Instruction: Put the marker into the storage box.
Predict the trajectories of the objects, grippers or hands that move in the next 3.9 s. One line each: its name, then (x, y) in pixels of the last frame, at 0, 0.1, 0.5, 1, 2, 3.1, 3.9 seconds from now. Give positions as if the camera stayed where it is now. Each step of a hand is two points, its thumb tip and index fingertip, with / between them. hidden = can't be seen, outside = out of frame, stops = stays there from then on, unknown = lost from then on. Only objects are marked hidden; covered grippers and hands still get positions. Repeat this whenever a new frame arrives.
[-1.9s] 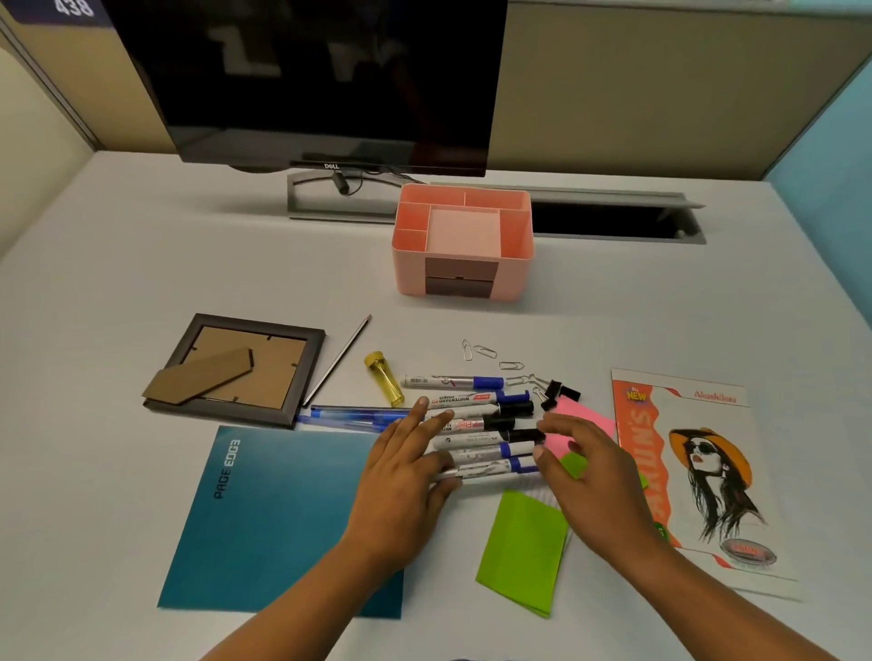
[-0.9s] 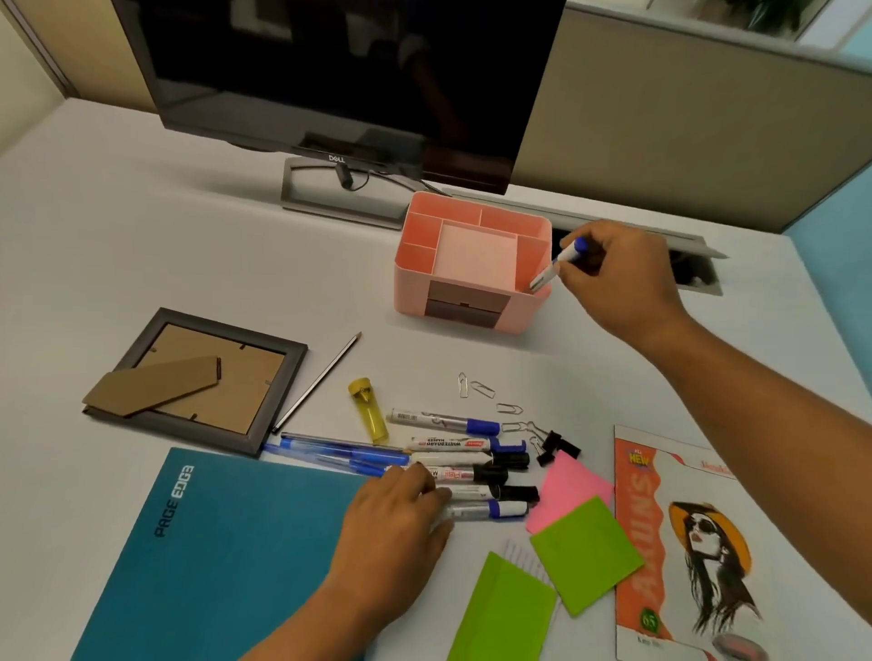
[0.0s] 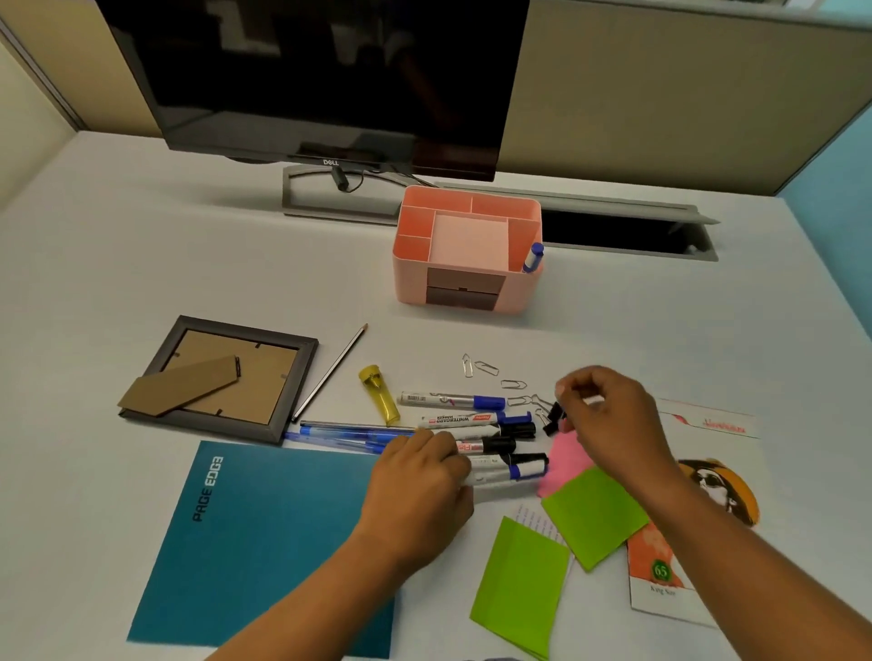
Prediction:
white marker with blue-and-white cap: (496, 473) (504, 461) (543, 384) (557, 204) (540, 255) stops
white marker with black cap: (497, 461) (497, 461) (497, 461) (497, 461) (499, 464) (579, 186) (528, 241)
left hand: (470, 492)/(461, 479) (472, 477)/(465, 464) (477, 436)/(468, 399) (475, 474)/(463, 435) (461, 482)/(455, 474) (469, 457)/(458, 408) (460, 457)/(458, 432)
right hand: (561, 389)/(557, 391) (569, 410)/(559, 410) (590, 382)/(592, 363) (571, 171)/(577, 156) (534, 340)/(535, 333) (609, 165)/(600, 149) (572, 237)/(531, 222)

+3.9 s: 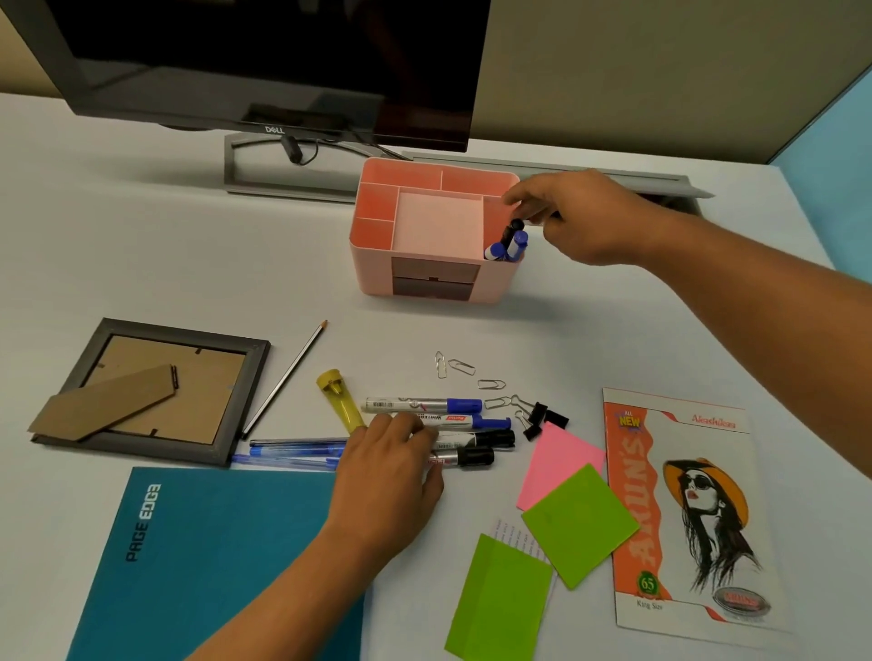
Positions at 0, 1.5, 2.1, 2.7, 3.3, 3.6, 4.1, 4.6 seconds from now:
white marker with black cap: (465, 439) (555, 288) (511, 206) (519, 230) (527, 228) (527, 228) (527, 228) hidden
whiteboard marker with black cap and red print: (451, 457) (451, 457) (451, 457) (451, 455) (484, 386) (594, 177) (525, 208) (529, 240)
grey marker with blue cap: (424, 405) (442, 379) (432, 374) stops
left hand: (433, 471)/(430, 443) (460, 432)/(444, 371) (437, 448)/(445, 427) (442, 440)/(449, 426) (479, 408)/(464, 366) (456, 415)/(440, 370) (439, 413)/(440, 387) (436, 404)/(443, 388)
right hand: (556, 220)/(509, 202) (604, 282)/(603, 240) (522, 176)/(520, 156) (523, 202)/(516, 213) (516, 385)/(499, 362) (631, 152)/(628, 127) (543, 194)/(524, 191) (562, 226)/(529, 212)

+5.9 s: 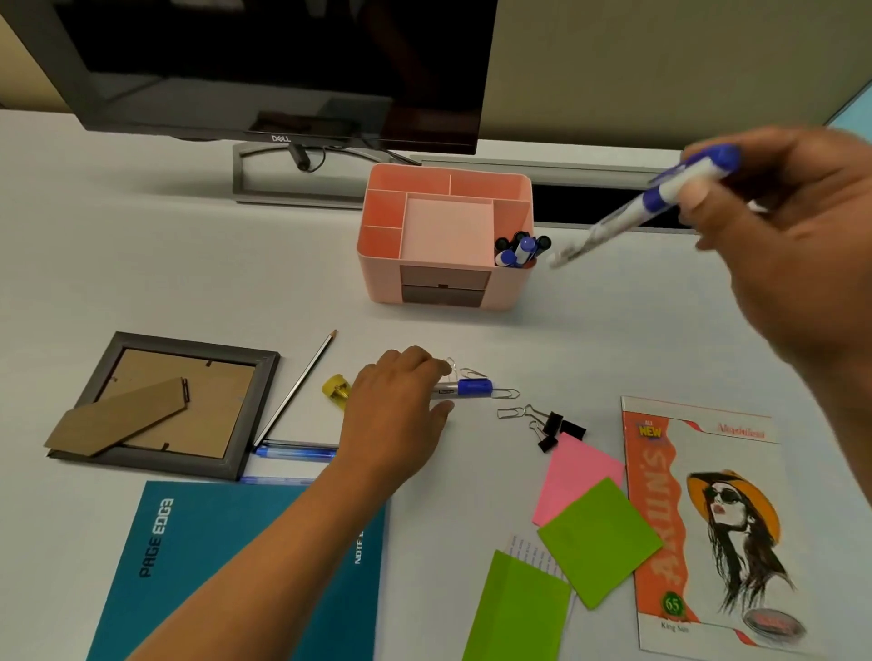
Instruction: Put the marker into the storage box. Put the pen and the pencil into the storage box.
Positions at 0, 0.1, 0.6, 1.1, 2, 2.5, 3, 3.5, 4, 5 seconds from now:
white marker with blue clip cap: (643, 207) (642, 168) (532, 190) (523, 226) stops
grey marker with blue cap: (451, 388) (451, 388) (451, 388) (455, 386) (481, 399) (579, 234) (528, 181) (503, 230) stops
left hand: (455, 393)/(450, 355) (454, 389)/(451, 354) (452, 391)/(450, 363) (448, 380)/(449, 368) (480, 410)/(471, 397) (460, 419)/(448, 392) (469, 436)/(459, 416) (453, 423)/(440, 405) (360, 488)/(331, 446) (359, 473)/(361, 445)
right hand: (701, 156)/(702, 132) (695, 112)/(698, 91) (545, 171)/(537, 155) (542, 226)/(520, 217) (507, 393)/(506, 357) (628, 183)/(636, 151) (538, 140)/(540, 120) (526, 204)/(522, 187) (590, 434)/(602, 396) (596, 500)/(618, 452)

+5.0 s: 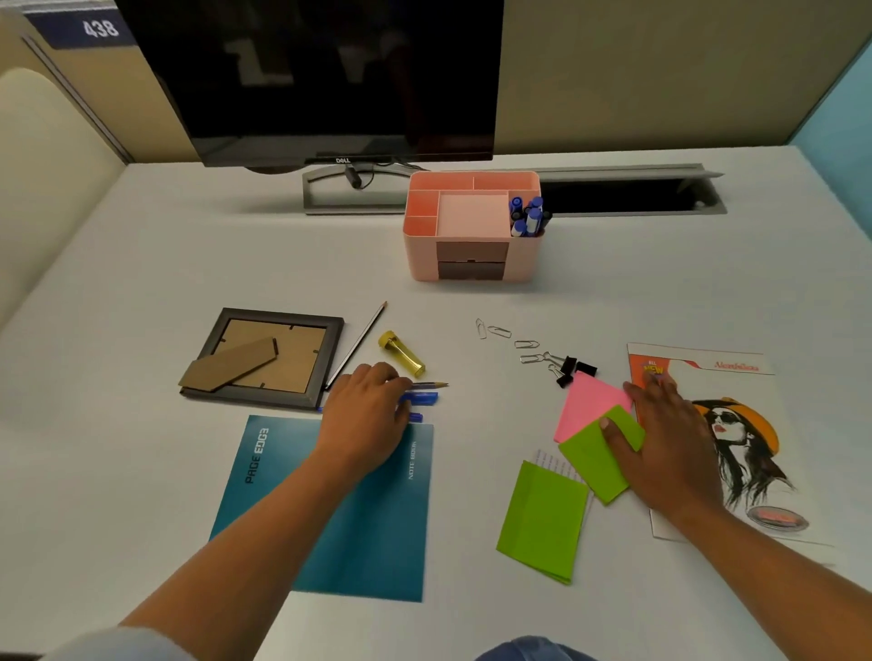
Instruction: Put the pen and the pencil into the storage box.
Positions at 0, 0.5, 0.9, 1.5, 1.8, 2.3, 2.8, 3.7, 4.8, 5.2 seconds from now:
blue ballpoint pen: (410, 398) (421, 386) (395, 222) (407, 203) (430, 222) stops
blue ballpoint pen: (411, 417) (411, 417) (411, 417) (411, 417) (411, 417) (411, 417) (395, 399) (406, 177) (408, 199) (408, 199)
left hand: (410, 397)/(410, 380) (424, 390)/(419, 379) (408, 206)/(392, 178) (414, 209)/(406, 194) (402, 224)/(386, 205) (403, 403)/(404, 393) (407, 411)/(406, 401) (401, 169)/(393, 164) (400, 389)/(404, 375) (410, 387)/(403, 388)

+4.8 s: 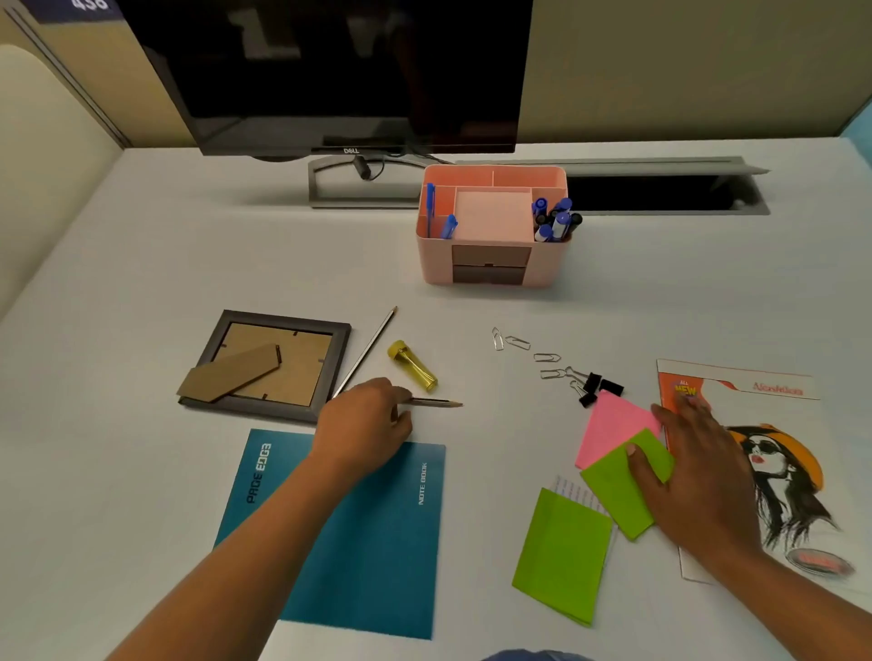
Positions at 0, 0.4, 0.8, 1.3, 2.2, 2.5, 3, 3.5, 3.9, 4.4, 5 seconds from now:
striped grey pencil: (420, 402) (423, 406) (427, 264) (438, 143) (442, 178) (437, 182) (430, 207) stops
striped grey pencil: (365, 352) (365, 352) (365, 352) (365, 352) (365, 352) (365, 352) (365, 352) (369, 316) (354, 243) (410, 137) (432, 179)
left hand: (410, 405)/(414, 388) (420, 404)/(413, 404) (426, 282)/(423, 270) (439, 145)/(439, 137) (446, 177)/(442, 169) (444, 179)/(435, 169) (383, 281)/(378, 273) (372, 332)/(369, 329) (387, 236)/(375, 233) (415, 128)/(405, 125) (436, 176)/(427, 172)

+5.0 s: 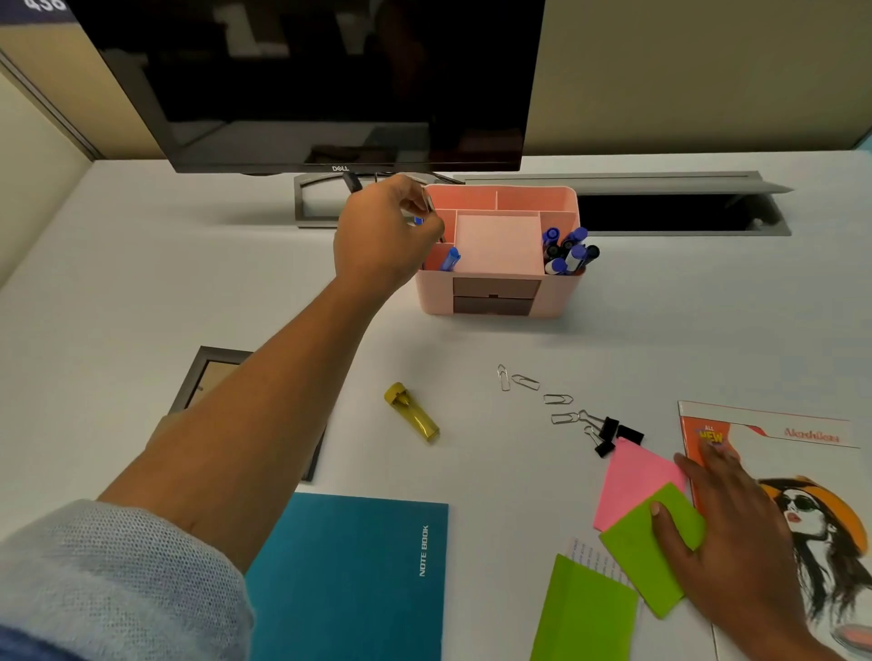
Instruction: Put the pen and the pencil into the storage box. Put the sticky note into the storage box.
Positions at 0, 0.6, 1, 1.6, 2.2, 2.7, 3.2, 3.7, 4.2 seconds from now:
striped grey pencil: (432, 210) (433, 236) stops
yellow glue tube: (411, 412) (411, 412) (413, 413) (403, 376) (440, 155) (444, 176) (453, 203) hidden hidden
left hand: (436, 205)/(425, 199) (423, 408)/(406, 395) (412, 400)/(383, 401) (415, 353)/(392, 333) (445, 143)/(429, 122) (462, 173)/(440, 159) (417, 313)/(399, 305) (443, 468)/(415, 432) (439, 468)/(412, 435)

